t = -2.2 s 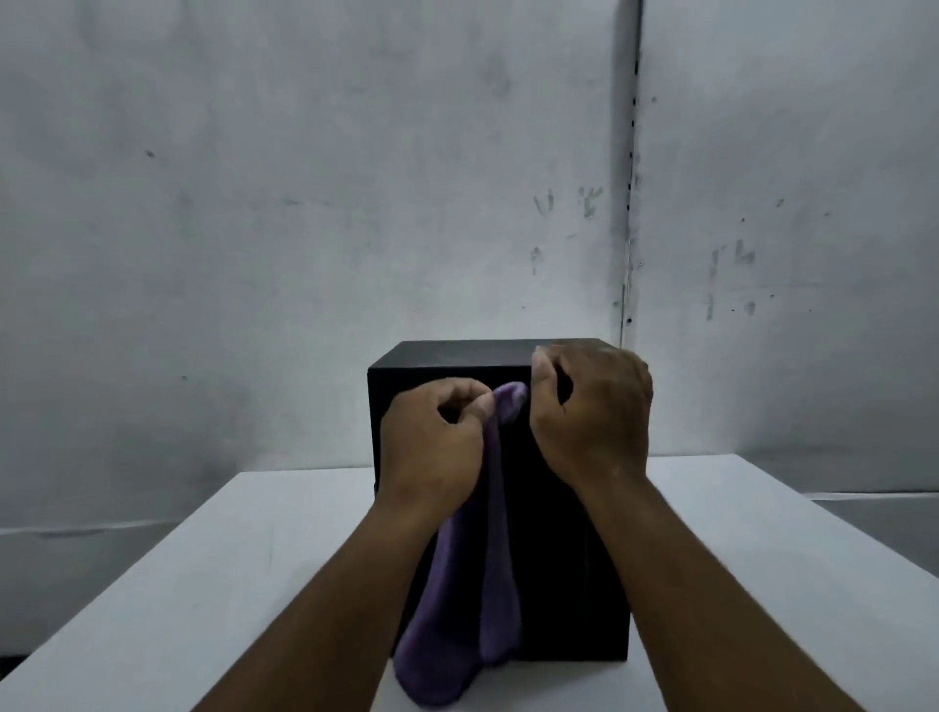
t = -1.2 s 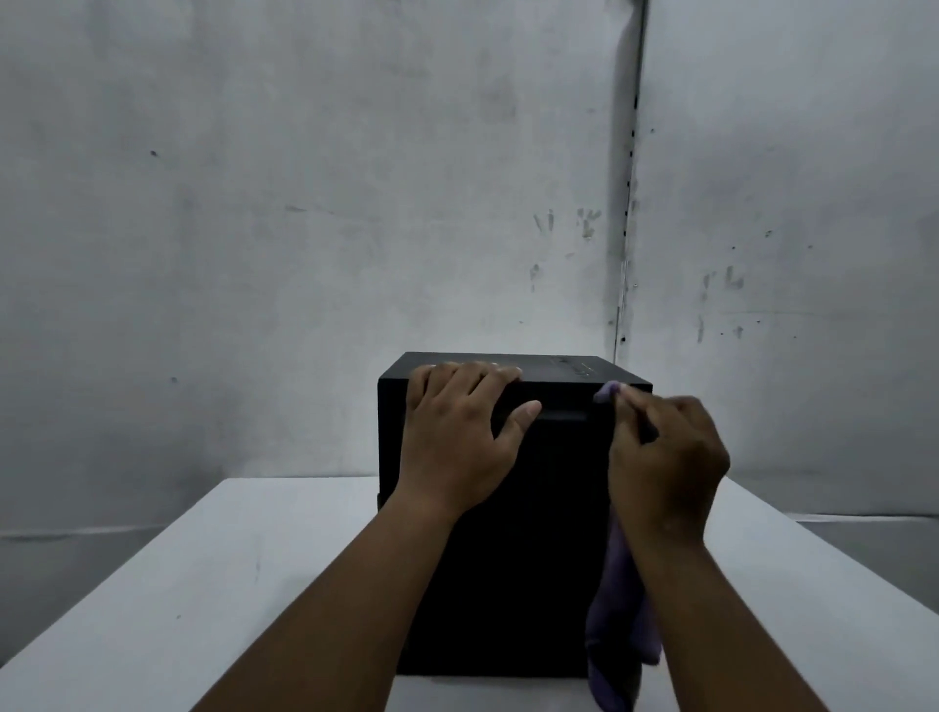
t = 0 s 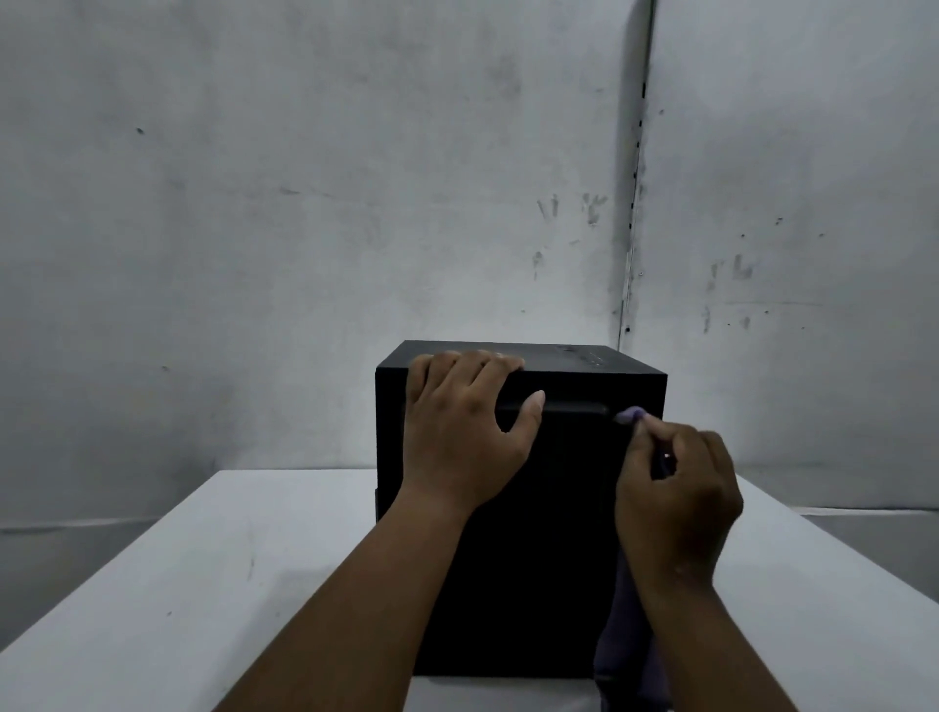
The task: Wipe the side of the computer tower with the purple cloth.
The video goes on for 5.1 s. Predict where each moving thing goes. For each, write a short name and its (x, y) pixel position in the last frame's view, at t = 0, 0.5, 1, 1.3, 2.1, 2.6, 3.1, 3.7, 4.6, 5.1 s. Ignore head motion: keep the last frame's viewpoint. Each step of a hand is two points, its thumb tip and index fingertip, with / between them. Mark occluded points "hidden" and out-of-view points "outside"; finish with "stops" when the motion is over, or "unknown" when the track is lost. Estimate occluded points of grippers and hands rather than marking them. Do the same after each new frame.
purple cloth: (627, 609) (623, 612) (619, 594) (610, 650) (627, 627) (617, 669) (612, 685) (597, 708) (590, 705) (590, 704)
right hand: (653, 431)/(651, 433) (654, 434)/(652, 434) (657, 411)/(655, 414) (639, 471)/(640, 470) (661, 450)/(659, 458) (637, 504)/(638, 503) (635, 509)/(630, 516) (617, 570)/(612, 571) (617, 578)/(601, 574) (605, 575)/(595, 562)

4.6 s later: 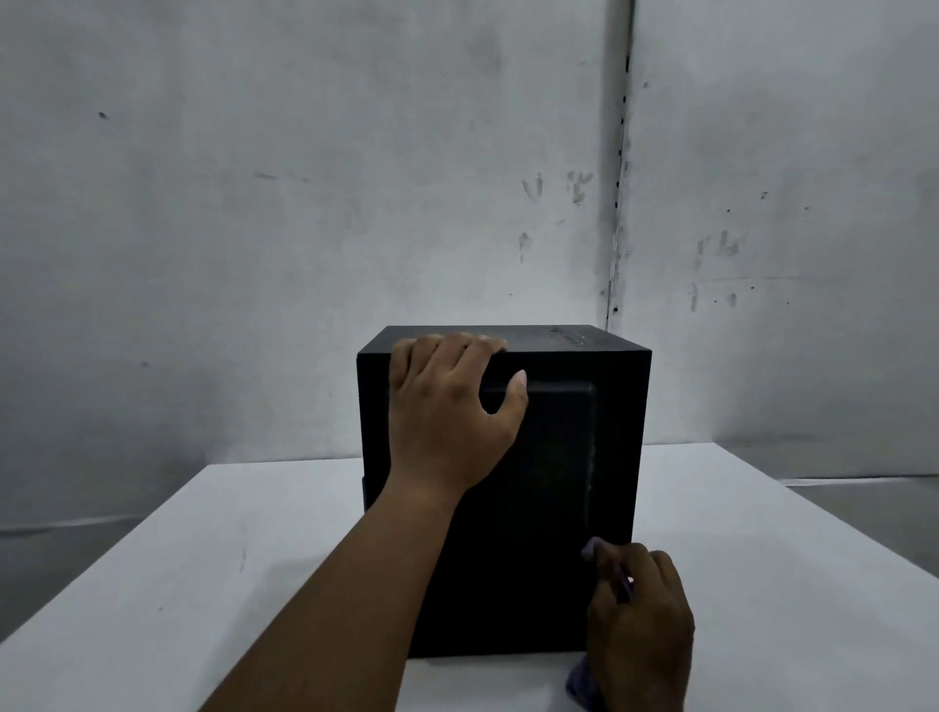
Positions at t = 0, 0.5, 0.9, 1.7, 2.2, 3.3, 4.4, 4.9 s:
purple cloth: (582, 680) (583, 679) (578, 680) (555, 524) (552, 524) (488, 601) (267, 608) (400, 629)
left hand: (516, 371)/(495, 350) (516, 372)/(495, 349) (515, 372)/(495, 350) (514, 374)/(496, 352) (515, 375)/(495, 352) (484, 447)/(489, 422) (412, 436)/(410, 417) (409, 464)/(408, 443)
right hand: (607, 555)/(591, 553) (596, 553)/(586, 541) (582, 534)/(585, 533) (564, 535)/(555, 526) (559, 537)/(552, 524) (500, 428)/(495, 423) (443, 367)/(457, 345) (444, 373)/(463, 349)

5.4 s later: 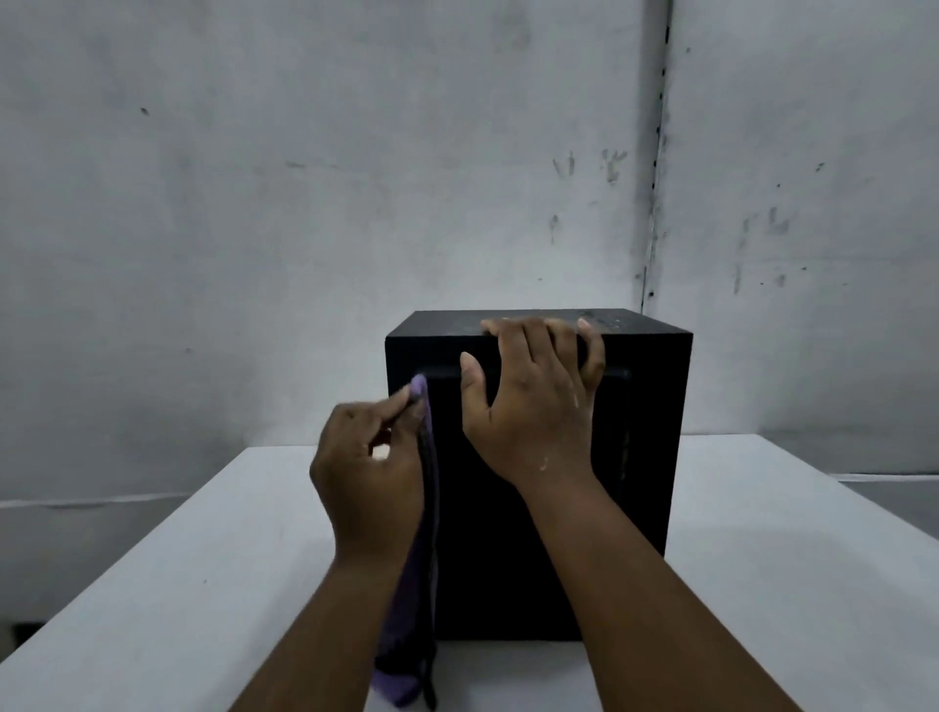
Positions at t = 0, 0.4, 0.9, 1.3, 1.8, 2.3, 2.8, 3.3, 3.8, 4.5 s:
purple cloth: (414, 580) (399, 557) (406, 588) (412, 591) (441, 601) (458, 602) (467, 596) (466, 591) (466, 606) (469, 610)
left hand: (419, 399)/(411, 395) (415, 371)/(405, 366) (417, 438)/(410, 425) (430, 419)/(426, 410) (442, 428)/(444, 409) (468, 427)/(469, 420) (470, 429)/(471, 425) (472, 431)/(476, 427) (474, 456)/(473, 447) (478, 477)/(477, 461)

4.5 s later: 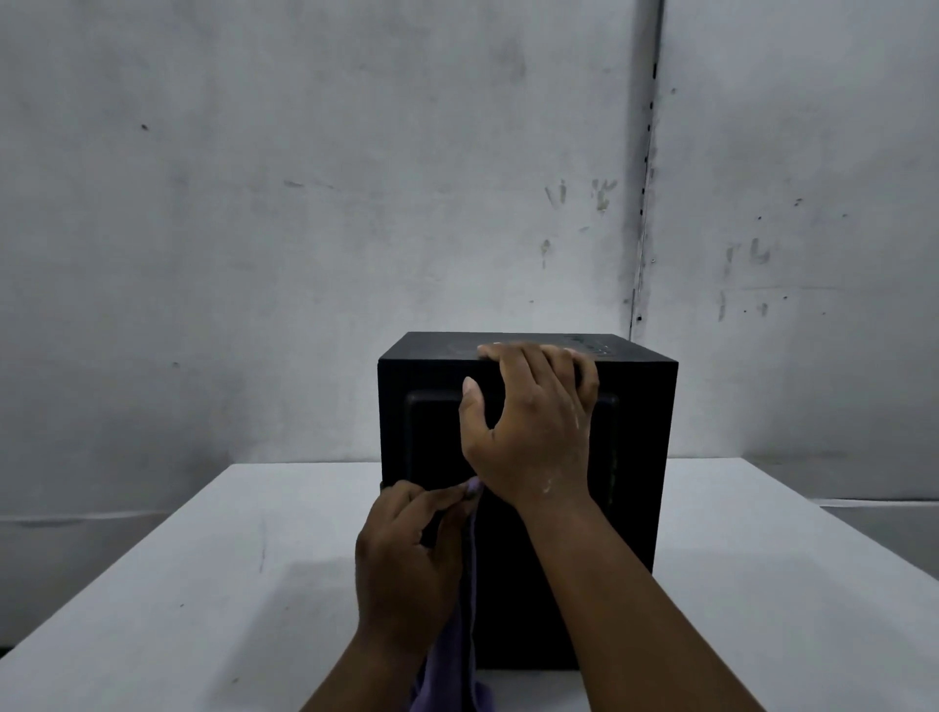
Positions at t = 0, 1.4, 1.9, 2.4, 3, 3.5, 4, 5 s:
purple cloth: (455, 639) (414, 651) (412, 631) (419, 612) (418, 635) (413, 624) (418, 614) (495, 594)
left hand: (466, 501)/(466, 485) (447, 545)/(441, 544) (443, 507)/(439, 499) (436, 480)/(432, 471) (443, 512)/(437, 513) (444, 497)/(438, 499) (435, 475)/(429, 473) (420, 379)/(416, 346)
right hand: (473, 384)/(487, 358) (470, 385)/(484, 358) (470, 386)/(484, 359) (472, 386)/(486, 358) (472, 386)/(486, 358) (471, 386)/(485, 358) (472, 386)/(488, 358) (505, 417)/(514, 390)

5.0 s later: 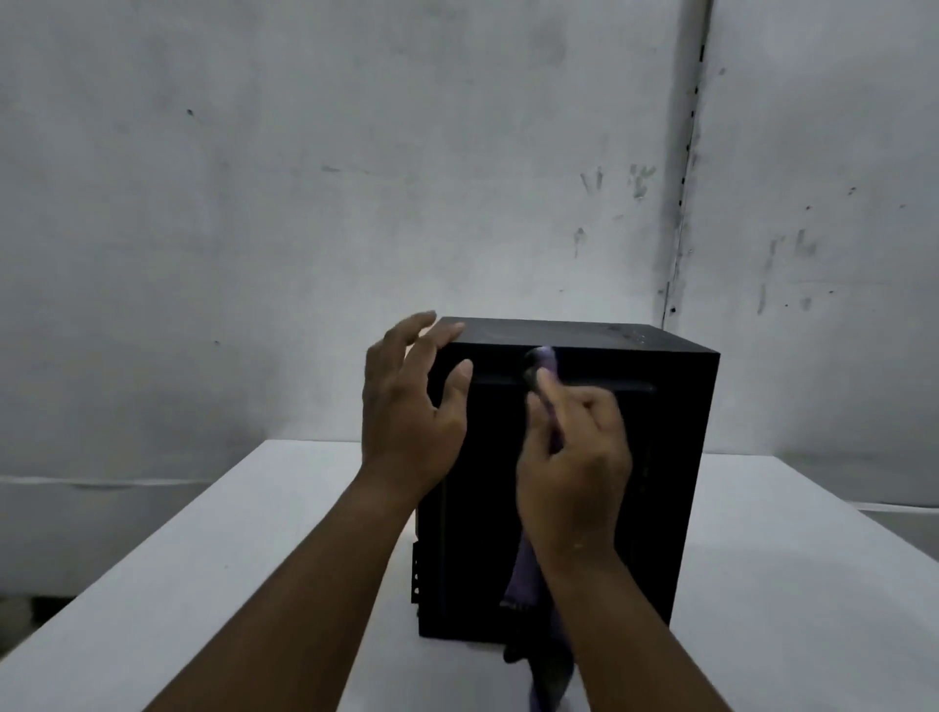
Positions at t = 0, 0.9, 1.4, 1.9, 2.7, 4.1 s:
purple cloth: (528, 573) (480, 576) (469, 581) (487, 582) (488, 603) (523, 588)
right hand: (542, 402)/(551, 376) (493, 410)/(493, 380) (482, 404)/(474, 375) (511, 407)/(506, 377) (513, 439)/(507, 411) (568, 430)/(563, 406)

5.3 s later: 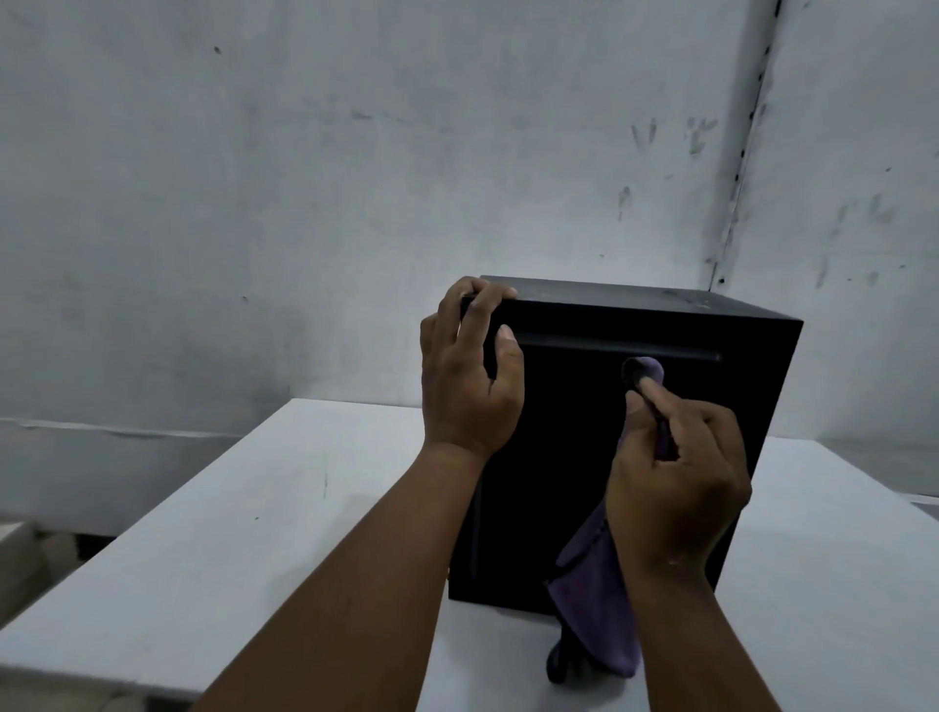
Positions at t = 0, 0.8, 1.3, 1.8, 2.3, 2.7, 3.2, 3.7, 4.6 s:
purple cloth: (596, 570) (556, 614) (537, 594) (562, 594) (582, 595) (583, 577) (577, 581) (571, 559) (562, 580)
left hand: (500, 332)/(507, 295) (502, 332)/(508, 297) (504, 334)/(508, 296) (503, 333)/(507, 296) (501, 334)/(506, 295) (503, 334)/(507, 296) (503, 333)/(507, 297) (505, 334)/(509, 296) (585, 397)/(581, 364)
right hand: (652, 400)/(660, 388) (596, 458)/(607, 446) (555, 434)/(558, 424) (572, 436)/(576, 421) (587, 427)/(590, 415) (622, 409)/(630, 397) (612, 418)/(622, 408) (618, 388)/(625, 377) (594, 396)/(581, 361)

